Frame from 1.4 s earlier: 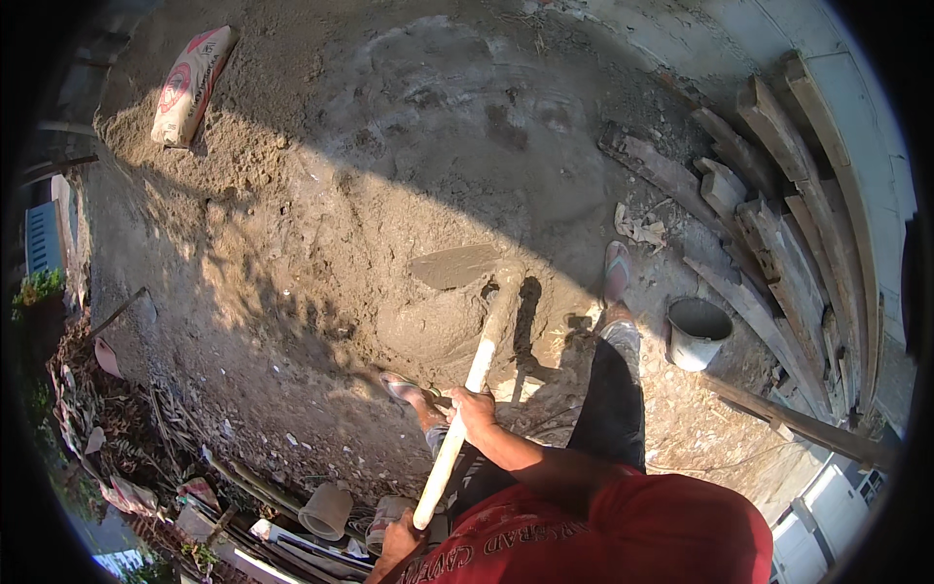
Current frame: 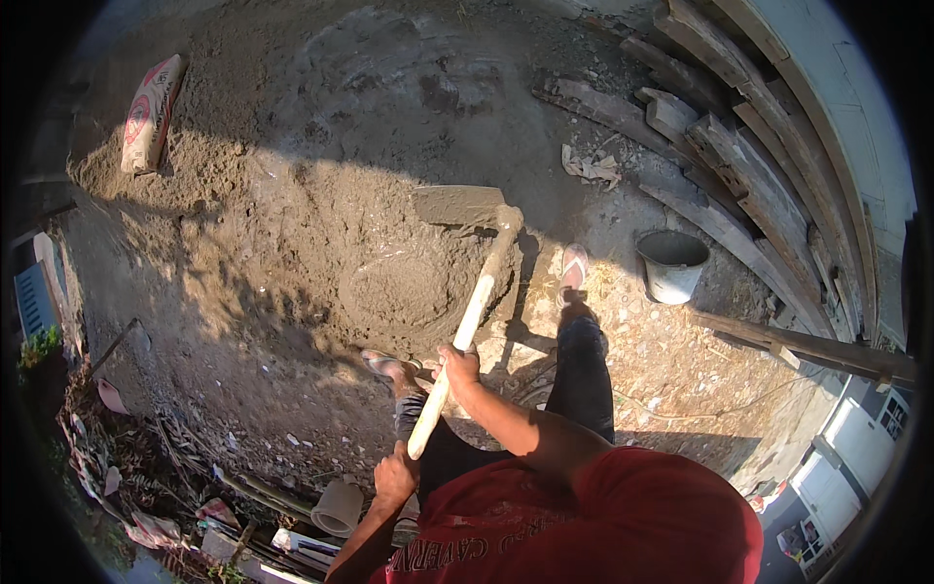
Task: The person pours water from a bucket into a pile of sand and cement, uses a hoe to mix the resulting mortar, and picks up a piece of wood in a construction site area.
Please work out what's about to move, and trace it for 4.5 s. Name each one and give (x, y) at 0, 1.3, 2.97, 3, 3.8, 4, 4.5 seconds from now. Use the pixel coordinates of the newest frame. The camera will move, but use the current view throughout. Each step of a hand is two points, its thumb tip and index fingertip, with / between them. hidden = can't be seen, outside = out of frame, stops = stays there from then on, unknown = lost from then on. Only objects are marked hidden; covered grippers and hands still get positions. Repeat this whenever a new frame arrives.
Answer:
hoe with pale wooden handle: (471, 314) (457, 215) (419, 263) stops
left hand: (413, 458)/(405, 453) (462, 479)/(449, 468) (530, 561)/(533, 545) (533, 563)/(536, 548) outside/(672, 564) (689, 574)/(692, 558) (743, 503)/(734, 503)
right hand: (440, 346)/(447, 347) (424, 401)/(440, 367) (582, 543)/(578, 531) (584, 540)/(580, 529) (631, 516)/(629, 509) (651, 515)/(648, 503) (639, 523)/(636, 519)

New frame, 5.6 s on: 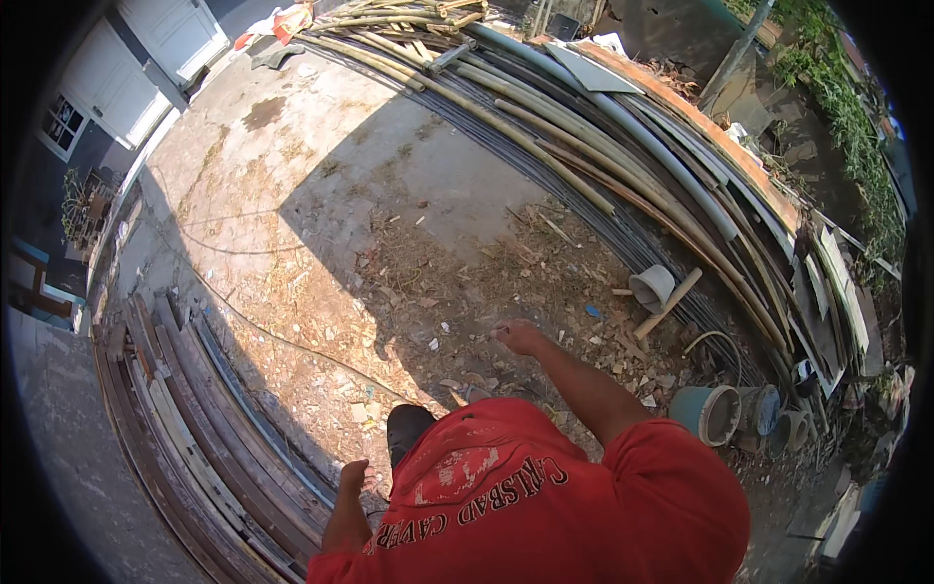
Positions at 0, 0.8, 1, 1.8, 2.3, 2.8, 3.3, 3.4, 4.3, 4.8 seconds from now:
left hand: (368, 462)/(369, 464) (321, 200)/(324, 204) (348, 158)/(350, 164) (341, 102)/(353, 108) (294, 57)/(311, 59) unknown
right hand: (494, 337)/(496, 330) (499, 251)/(503, 256) (491, 278)/(498, 288) (460, 32)/(466, 37) (399, 146)/(405, 155) (373, 61)/(380, 69) (370, 38)/(373, 45) (371, 37)/(372, 44) (321, 52)/(325, 56) (368, 67)/(376, 70)

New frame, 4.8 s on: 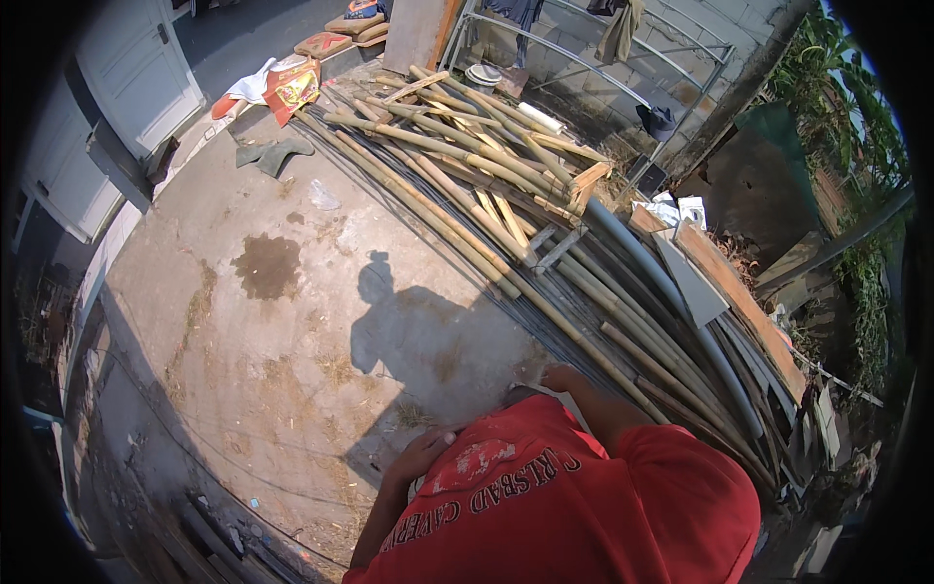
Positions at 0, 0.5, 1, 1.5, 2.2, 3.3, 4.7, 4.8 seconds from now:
left hand: (455, 438)/(466, 432) (467, 420)/(466, 413) (542, 410)/(537, 406) (576, 347)/(566, 350) (561, 421)/(552, 420) (434, 534)/(424, 525) (250, 559)/(252, 556) (259, 561)/(262, 559)
right hand: (546, 384)/(550, 382) (547, 389)/(544, 382) (639, 371)/(639, 373) (625, 389)/(620, 391) (641, 333)/(638, 324) (400, 392)/(400, 389) (199, 463)/(203, 460) (193, 468)/(196, 465)

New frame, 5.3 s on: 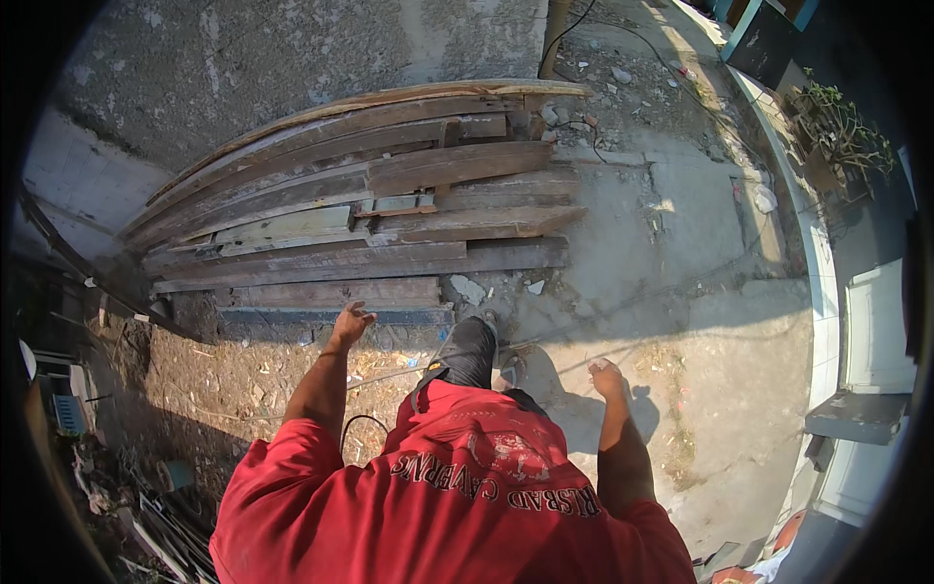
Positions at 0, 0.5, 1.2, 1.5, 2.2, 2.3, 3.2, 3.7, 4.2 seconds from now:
short wooden beam with two crosspieces: (460, 165) (453, 170) (464, 154) (506, 154) (539, 154) (540, 152) (507, 148) (597, 214) (613, 209)
left hand: (372, 318)/(362, 310) (382, 194)/(365, 182) (419, 167)/(411, 145) (482, 151)/(480, 121) (558, 121)/(557, 104) (567, 119)/(567, 103) (503, 122)/(494, 95) (625, 239)/(614, 246) (607, 323)/(589, 324)
right hand: (587, 364)/(591, 365) (605, 397)/(605, 397) (585, 273)/(587, 274) (594, 236)/(597, 237) (545, 116)/(551, 123) (548, 118)/(553, 126) (551, 123)/(561, 126) (647, 168)/(651, 159) (678, 212)/(664, 212)

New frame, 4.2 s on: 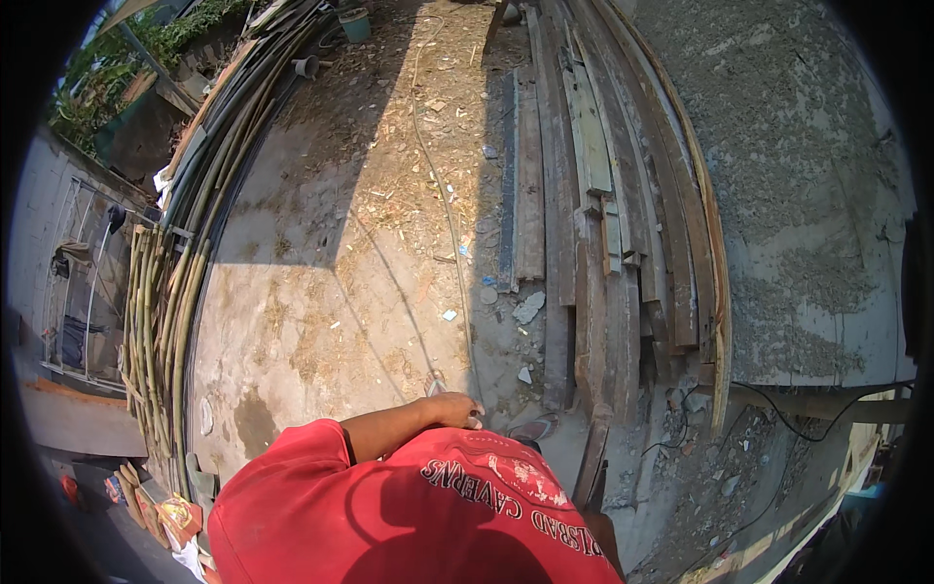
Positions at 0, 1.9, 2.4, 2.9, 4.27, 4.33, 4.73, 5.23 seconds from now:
short wooden beam with two crosspieces: (593, 464) (441, 174) (429, 129) (383, 95) (303, 104) (303, 104) (301, 104) (311, 90)
left hand: (475, 426)/(478, 410) (279, 162)/(279, 165) (329, 87)/(333, 93) (316, 29)/(322, 38) (290, 49)/(280, 55) (289, 49)/(278, 55) (281, 52)/(273, 58) (295, 45)/(288, 50)
right hand: (576, 527)/(579, 513) (410, 155)/(408, 157) (395, 99)/(397, 104) (365, 56)/(372, 57) (369, 13)/(370, 14) (364, 9)/(365, 10) (354, 19)/(356, 20) (357, 19)/(358, 19)

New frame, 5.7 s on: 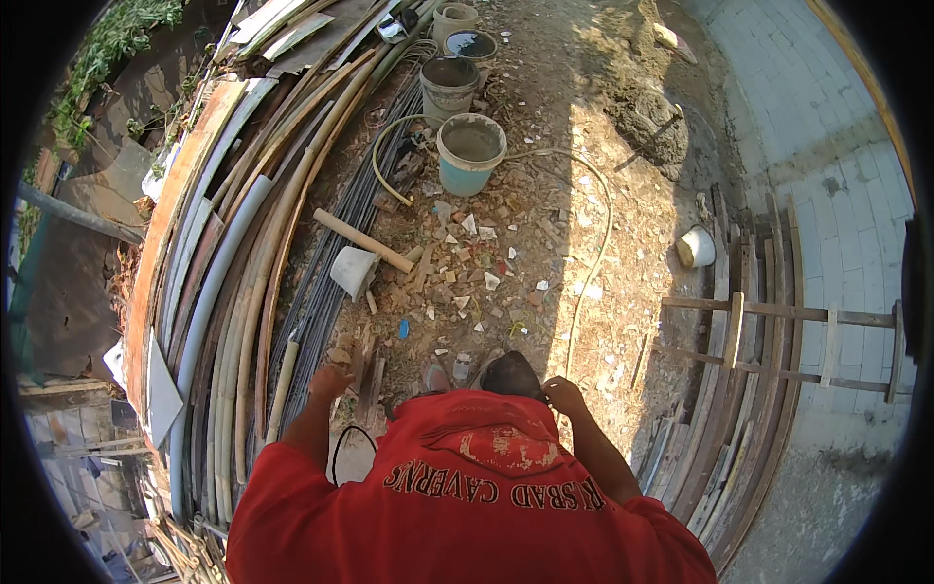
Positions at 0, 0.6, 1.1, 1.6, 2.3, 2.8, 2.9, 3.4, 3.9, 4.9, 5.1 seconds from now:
short wooden beam with two crosspieces: (355, 365) (341, 385) (343, 402) (319, 437) (329, 447) (329, 447) (329, 447) (329, 447) hidden hidden hidden
left hand: (354, 382)/(337, 377) (343, 415)/(321, 418) (325, 446)/(317, 458) (352, 469)/(349, 471) (503, 479)/(491, 486) (511, 537)/(515, 537) (507, 552)/(511, 550) outside outside outside outside
right hand: (544, 395)/(545, 390) (601, 336)/(603, 336) (508, 335)/(510, 332) (553, 331)/(551, 330) (547, 425)/(542, 424) (509, 457)/(504, 450) (495, 490)/(493, 485) (405, 525)/(398, 518) outside outside outside

